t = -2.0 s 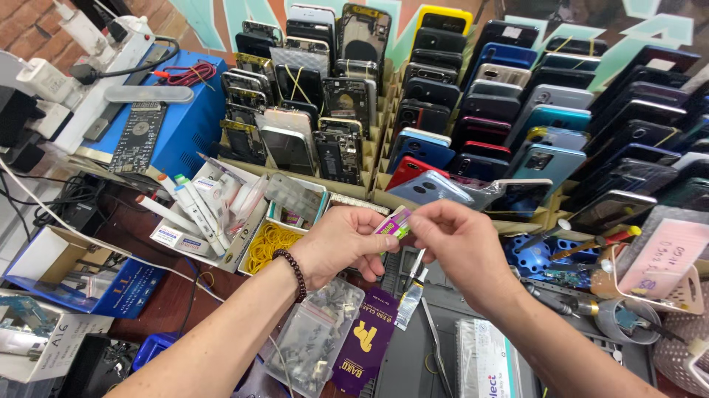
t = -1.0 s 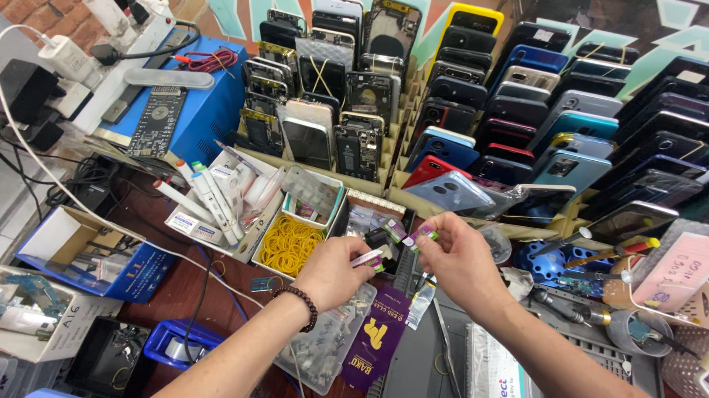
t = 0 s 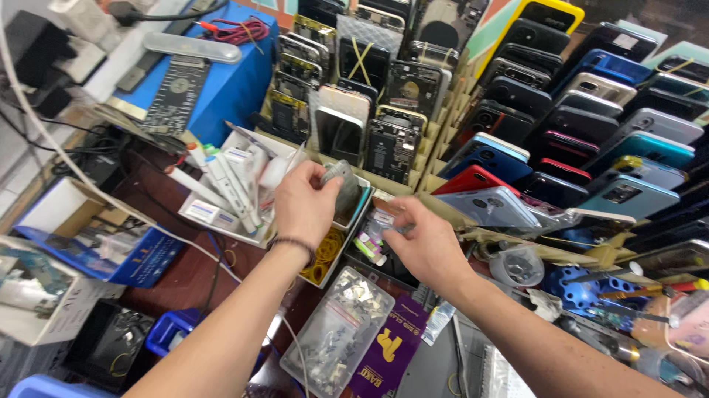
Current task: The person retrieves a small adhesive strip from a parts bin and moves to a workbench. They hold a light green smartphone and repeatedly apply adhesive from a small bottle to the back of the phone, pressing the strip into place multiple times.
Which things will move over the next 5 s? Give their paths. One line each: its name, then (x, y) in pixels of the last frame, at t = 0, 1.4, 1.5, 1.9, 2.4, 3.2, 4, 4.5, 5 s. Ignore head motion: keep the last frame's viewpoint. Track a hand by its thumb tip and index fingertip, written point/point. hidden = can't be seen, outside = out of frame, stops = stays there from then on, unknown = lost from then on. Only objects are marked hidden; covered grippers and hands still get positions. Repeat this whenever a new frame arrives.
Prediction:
small clear plastic compartment case: (341, 186) (418, 178) (417, 179) (409, 177) (400, 171) (354, 202) (357, 219) stops
small purple and green parts packet: hidden (334, 183) (324, 179) (316, 174) (308, 180) (328, 176) hidden hidden hidden
left hand: (339, 177)/(324, 177) (323, 177)/(324, 172) (315, 167)/(316, 164) (303, 168)/(301, 159) (302, 174)/(294, 163) (323, 191)/(315, 187) (380, 323)/(372, 323) (354, 218)/(349, 211) (527, 320)/(523, 327)
right hand: (386, 235)/(388, 203) (433, 193)/(428, 183) (431, 191)/(428, 180) (424, 192)/(418, 181) (415, 186)/(408, 184) (388, 214)/(375, 190) (492, 325)/(477, 307) (473, 327)/(458, 310) (533, 332)/(522, 345)

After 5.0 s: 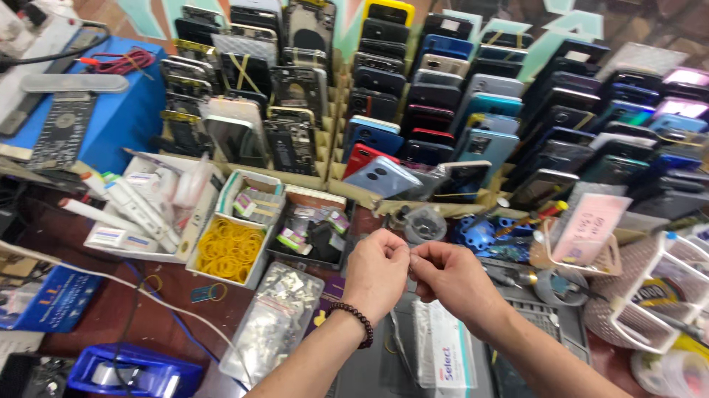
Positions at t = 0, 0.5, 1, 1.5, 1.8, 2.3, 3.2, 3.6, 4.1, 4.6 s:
small dark blue pry blade: (203, 293) (203, 293) (203, 293) hidden hidden hidden outside outside outside outside
left hand: (404, 248)/(404, 255) (303, 289)/(303, 287) (206, 289)/(201, 276) (191, 294)/(192, 279) (353, 265)/(353, 259) (692, 340)/(683, 327) outside outside outside outside
right hand: (409, 257)/(406, 271) (419, 310)/(412, 312) (284, 308)/(281, 310) (278, 283)/(273, 264) (360, 262)/(352, 245) outside/(705, 337) outside outside outside outside

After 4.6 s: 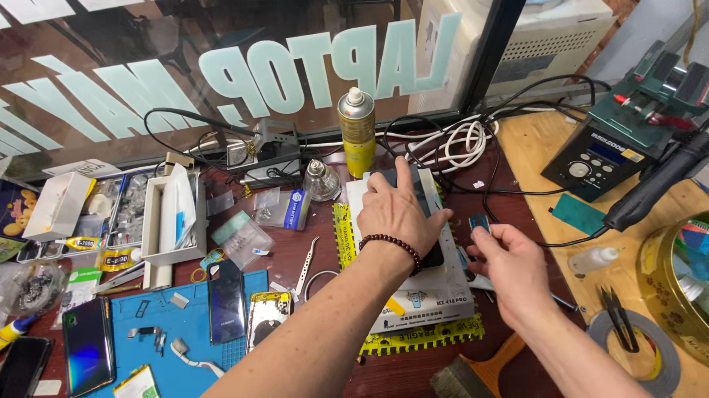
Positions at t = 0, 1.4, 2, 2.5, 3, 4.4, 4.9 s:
light green smartphone: (412, 216) (421, 212) (393, 189) (349, 184) (381, 203) (358, 221) (371, 233)
small dark blue pry blade: (480, 224) hidden hidden (444, 192) hidden (479, 244) (467, 239)
left hand: (449, 217)/(395, 156) (416, 204)/(420, 193) (373, 164)/(394, 165) (339, 166)/(354, 161) (375, 194)/(381, 180) (299, 182)/(342, 179) (314, 190)/(358, 192)
right hand: (480, 233)/(475, 236) (443, 218)/(434, 227) (436, 197)/(425, 217) (437, 199)/(436, 193) (421, 204)/(413, 204) (479, 230)/(474, 236) (482, 327)/(457, 328)

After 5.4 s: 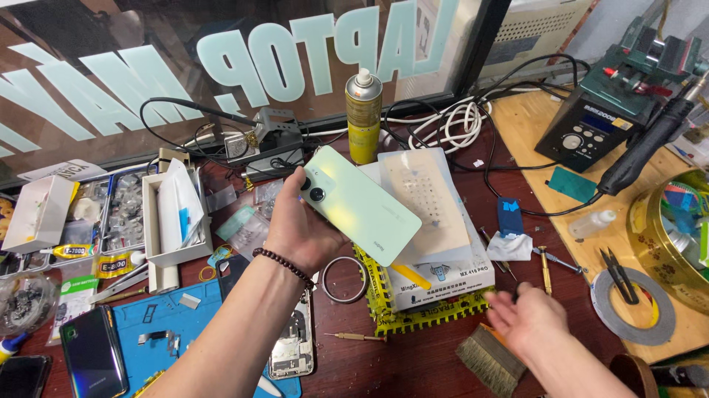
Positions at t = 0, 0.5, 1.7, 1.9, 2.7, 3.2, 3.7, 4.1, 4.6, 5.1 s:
light green smartphone: (360, 206) (387, 218) (408, 223) stops
small dark blue pry blade: (464, 204) (453, 200) (432, 192) (430, 194) (429, 193) (442, 191) (437, 195) (436, 195) (440, 192) (446, 184)
left hand: (300, 168)/(340, 170) (328, 185)/(356, 186) (352, 205)/(369, 208) (355, 208)/(371, 212) (372, 217)/(377, 217) (372, 213)/(375, 210) stops
right hand: (523, 288)/(516, 289) (447, 192)/(445, 195) (444, 196)/(438, 185) (441, 196)/(434, 186) (438, 195)/(432, 184) (453, 194)/(448, 184) (447, 198)/(442, 188) (446, 198)/(440, 189) (450, 195)/(443, 183) (456, 189)/(451, 165)

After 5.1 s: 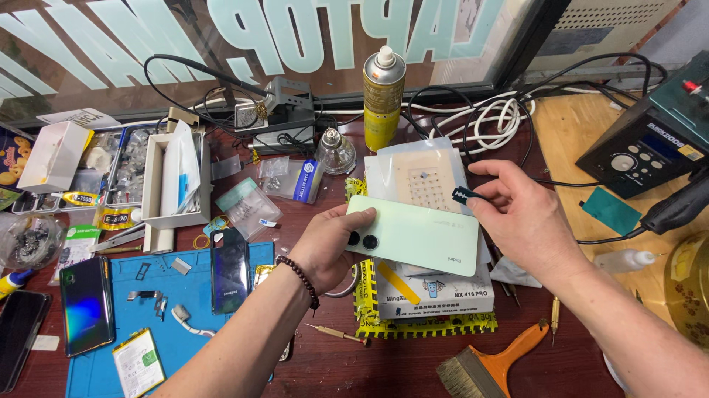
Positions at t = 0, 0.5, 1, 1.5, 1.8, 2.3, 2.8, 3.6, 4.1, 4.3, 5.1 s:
light green smartphone: (412, 235) (413, 228) (528, 179) (494, 251) (489, 260) (490, 264) stops
small dark blue pry blade: (463, 196) (503, 172) hidden hidden hidden hidden hidden hidden hidden hidden hidden
left hand: (371, 212)/(379, 210) (361, 194)/(379, 198) (424, 123)/(454, 114) (414, 200)/(438, 184) (420, 216)/(448, 197) (424, 233)/(454, 204) (420, 233)/(455, 205) (457, 255)/(453, 208) (460, 255)/(455, 206) stops
right hand: (473, 203)/(473, 174) (510, 180)/(500, 162) (555, 203)/(507, 230) (521, 257)/(504, 265) (511, 272)/(493, 275) (510, 274)/(496, 280) (534, 260)/(506, 272) (522, 248)/(514, 249) stops

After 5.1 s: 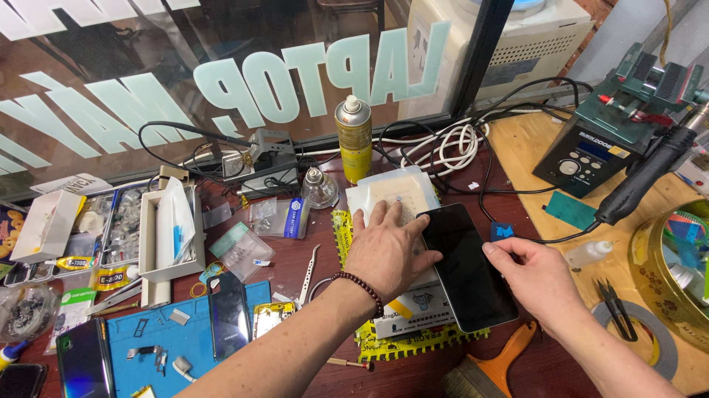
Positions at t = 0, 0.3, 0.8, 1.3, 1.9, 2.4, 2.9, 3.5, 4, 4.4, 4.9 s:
right hand: (489, 248)/(483, 254) (488, 247)/(481, 259) (485, 247)/(480, 258) (486, 246)/(480, 258) (487, 248)/(480, 262) (487, 248)/(480, 262) (492, 259)/(483, 273) (489, 268)/(482, 276) stops

